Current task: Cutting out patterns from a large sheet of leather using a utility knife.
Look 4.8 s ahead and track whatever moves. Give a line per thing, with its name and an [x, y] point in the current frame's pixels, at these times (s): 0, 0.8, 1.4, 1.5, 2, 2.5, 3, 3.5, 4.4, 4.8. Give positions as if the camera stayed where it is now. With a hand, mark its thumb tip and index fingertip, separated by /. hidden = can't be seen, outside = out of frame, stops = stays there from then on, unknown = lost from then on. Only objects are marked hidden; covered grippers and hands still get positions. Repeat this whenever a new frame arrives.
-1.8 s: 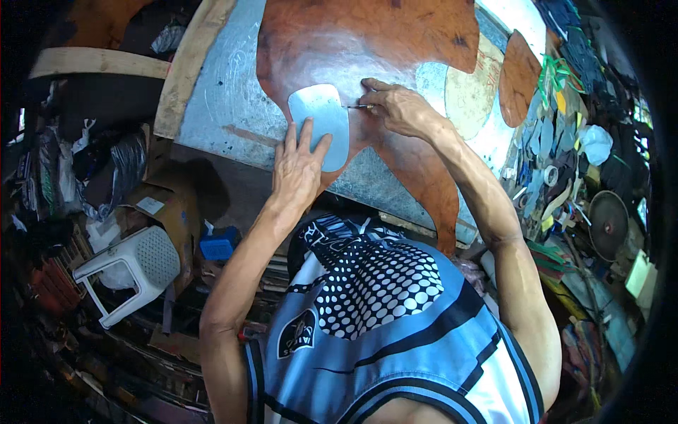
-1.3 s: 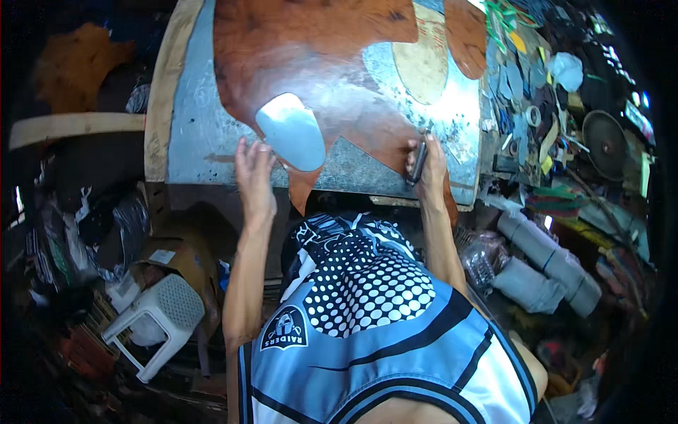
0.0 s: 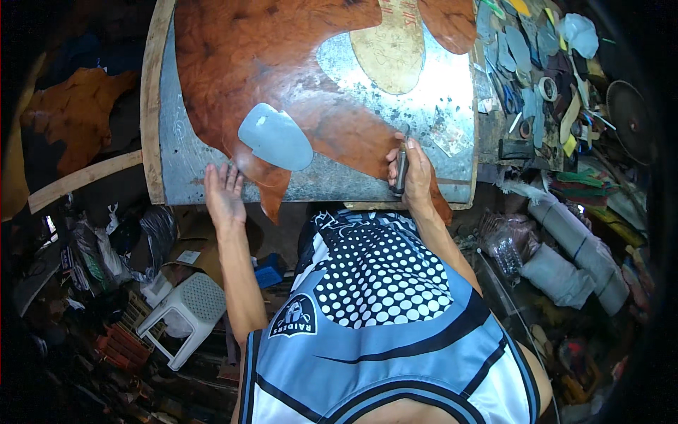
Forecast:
large brown leather hide: [270, 64] [264, 43] stops
small metal template: [275, 137] [275, 137] [275, 137] [275, 137] [275, 123] [267, 118] [264, 120] [264, 120] [267, 112] [220, 136]
small brown leather cutout: [254, 164] [215, 132] [340, 185] [345, 180] [459, 100] stops
utility knife: [400, 169] [422, 185] [393, 204] [398, 198] [481, 129] [463, 151] [466, 143] [487, 160] [469, 178] [480, 180]
small shiny plastic packet: [449, 138] [449, 138] [449, 138] [449, 138] [449, 138] [449, 138] [449, 138] [459, 148] [440, 156] [449, 152]
left hand: [213, 165]/[214, 162] [203, 155]/[200, 138] [328, 178]/[335, 168] [332, 172]/[336, 162] [311, 152]/[281, 132] [298, 146]/[267, 135] [353, 140]/[331, 119] [382, 198]/[378, 176] [294, 132]/[259, 119] [212, 149]/[217, 144]
right hand: [412, 141]/[396, 136] [444, 156]/[426, 163] [374, 203]/[377, 200] [379, 196]/[382, 193] [467, 122]/[465, 120] [447, 153]/[462, 130] [449, 148]/[467, 125] [473, 161]/[474, 157] [456, 169]/[457, 165] [477, 161]/[477, 157]

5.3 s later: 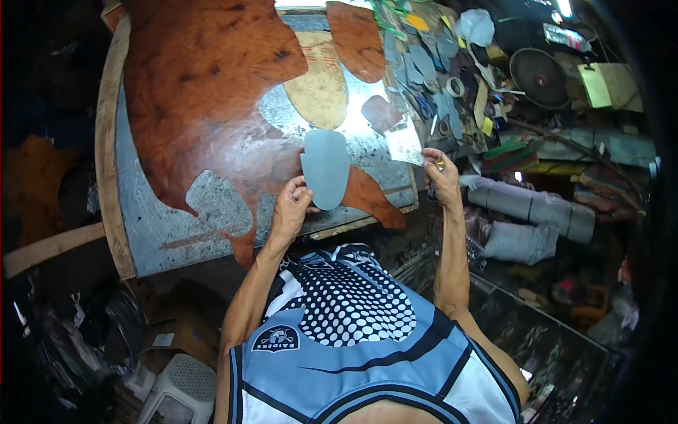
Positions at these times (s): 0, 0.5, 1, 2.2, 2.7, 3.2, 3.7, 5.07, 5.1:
large brown leather hide: [207, 90] [207, 90] [207, 90] [224, 86] [211, 102] [210, 89] [188, 98] [172, 99] [172, 99]
small metal template: [325, 169] [350, 143] [352, 131] stops
utility knife: [438, 167] [411, 135] [407, 153] [326, 163] [337, 151] [338, 154] [313, 208] [328, 82] [330, 81]
small shiny plastic packet: [404, 143] [385, 163] stops
left hand: [311, 186]/[311, 177] [336, 170]/[331, 164] [338, 162]/[329, 157] [162, 185]/[144, 186] [166, 178]/[167, 174] [167, 186]/[166, 183] [140, 256]/[137, 252] [309, 166]/[290, 134] [312, 163]/[294, 132]
right hand: [423, 160]/[422, 152] [406, 139]/[407, 137] [398, 151]/[396, 153] [327, 165]/[322, 151] [335, 158]/[337, 141] [336, 158]/[340, 153] [316, 207]/[318, 202] [314, 92]/[339, 68] [315, 90]/[339, 68]

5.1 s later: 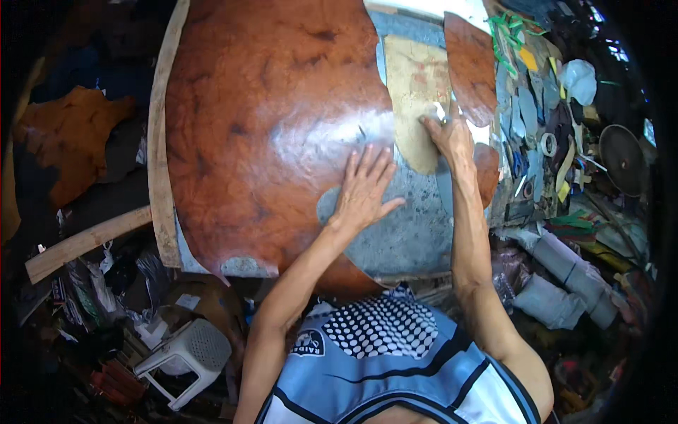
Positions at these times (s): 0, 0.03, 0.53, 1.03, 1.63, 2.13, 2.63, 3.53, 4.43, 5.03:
large brown leather hide: [275, 132] [275, 132] [275, 132] [275, 132] [296, 127] [285, 160] [286, 172] [288, 149] stops
utility knife: [441, 113] [442, 112] [466, 132] [468, 122] [578, 127] [419, 174] [416, 179] [466, 167] [469, 132] [544, 138]
large metal template with tan backing: [417, 98] [417, 98] [420, 102] [415, 90] [556, 110] [446, 122] [446, 122] [444, 118] [438, 120] [482, 108]
left hand: [401, 203]/[390, 163] [405, 200]/[395, 160] [411, 197]/[404, 159] [403, 198]/[399, 161] [355, 267]/[344, 258] [361, 293]/[350, 290] [350, 290]/[348, 288] [363, 261]/[364, 246] [357, 100]/[339, 71] [380, 272]/[382, 243]
right hand: [424, 120]/[454, 100] [426, 119]/[454, 100] [453, 104]/[455, 118] [453, 98]/[455, 94] [557, 103]/[563, 91] [409, 177]/[417, 165] [405, 179]/[410, 166] [459, 165]/[469, 154] [454, 143]/[477, 122] [532, 131]/[536, 122]

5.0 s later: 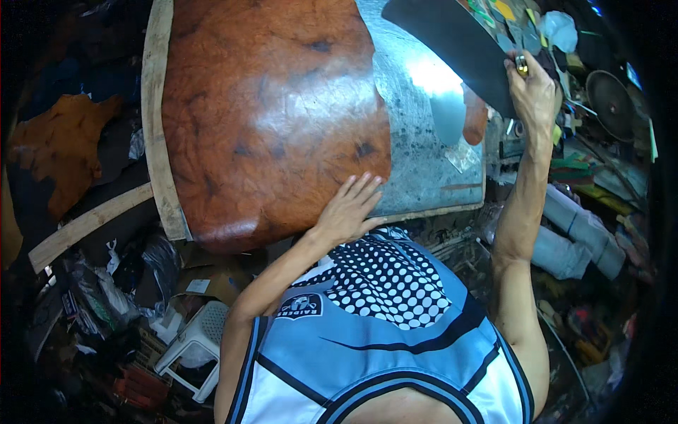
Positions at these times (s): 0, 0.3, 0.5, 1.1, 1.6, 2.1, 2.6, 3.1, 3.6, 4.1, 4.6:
large brown leather hide: [275, 117] [275, 117] [275, 117] [275, 117] [278, 120] [265, 101] stops
utility knife: [521, 66] [547, 61] [559, 91] [549, 167] [527, 99] [456, 91] [383, 93] [387, 160] [386, 158] [371, 174] [384, 115]
large metal template with tan backing: [456, 45] [465, 60] [478, 85] [482, 138] [459, 98] [259, 102] [308, 69] [338, 117] [334, 115] [311, 120] [328, 84]
left hand: [380, 218]/[378, 189] [329, 189]/[324, 169] [365, 180]/[360, 148] [368, 185]/[364, 149] [387, 215]/[379, 182] [207, 125]/[193, 103] [273, 84]/[270, 69] [311, 143]/[298, 124] [300, 143]/[292, 127] [278, 153]/[270, 140] [292, 111]/[283, 97]
right hand: [508, 59]/[511, 52] [537, 56]/[539, 45] [548, 91]/[553, 78] [538, 161]/[541, 150] [510, 92]/[509, 77] [374, 10]/outside [368, 102]/[361, 87] [384, 163]/[386, 134] [378, 166]/[378, 140] [367, 180]/[364, 150] [384, 125]/[383, 109]

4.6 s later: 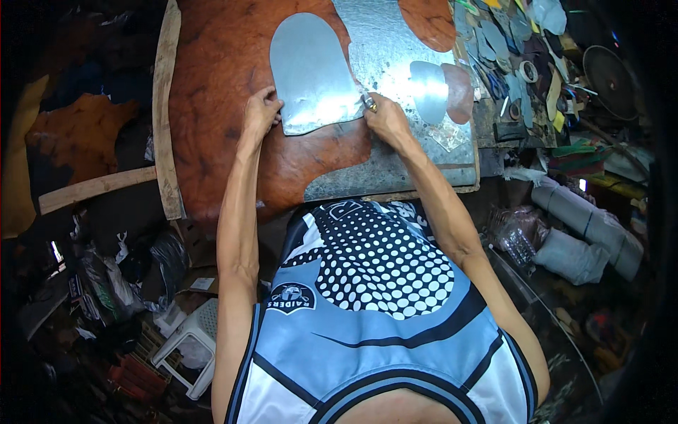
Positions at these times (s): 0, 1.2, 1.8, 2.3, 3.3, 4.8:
utility knife: [369, 102] [462, 106] [466, 106] [395, 135] [354, 134] [348, 147]
large metal template with tan backing: [315, 76] [392, 42] [402, 36] [321, 59] [288, 93] [266, 109]
left hand: [282, 102]/[276, 91] [344, 176]/[335, 148] [350, 122]/[340, 89] [288, 125]/[283, 113] [267, 152]/[258, 133] [175, 157]/[162, 157]
right hand: [369, 110]/[368, 96] [452, 76]/[452, 76] [471, 78]/[467, 71] [391, 107]/[390, 101] [343, 141]/[346, 126] [333, 153]/[325, 141]

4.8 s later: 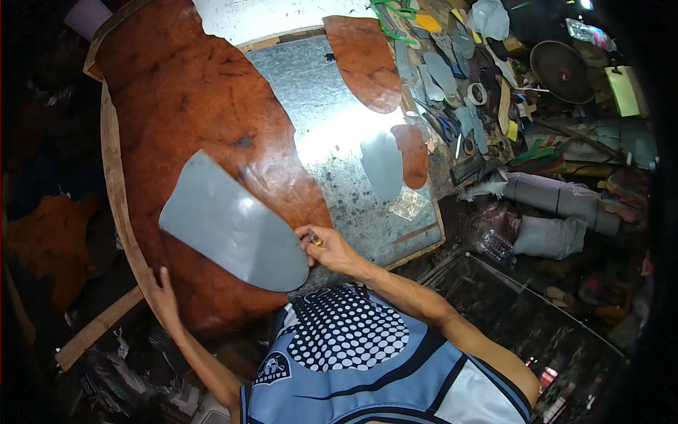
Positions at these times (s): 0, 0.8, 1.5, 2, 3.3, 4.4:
large brown leather hide: [201, 143] [201, 143] [224, 215] [228, 224] [219, 227] [219, 227]
utility knife: [315, 240] [328, 162] [336, 172] [340, 188] [335, 202] [413, 198]
large metal template with tan backing: [233, 223] [263, 125] [259, 130] [259, 130] [269, 158] [390, 120]
left hand: [162, 271]/[148, 268] [177, 260]/[160, 260] [161, 258]/[155, 255] [180, 292]/[176, 289] [283, 214]/[256, 183] [280, 179]/[252, 153]
right hand: [304, 249]/[293, 238] [311, 139]/[309, 130] [320, 165]/[319, 163] [334, 195]/[341, 186] [317, 184]/[321, 174] [416, 167]/[419, 156]

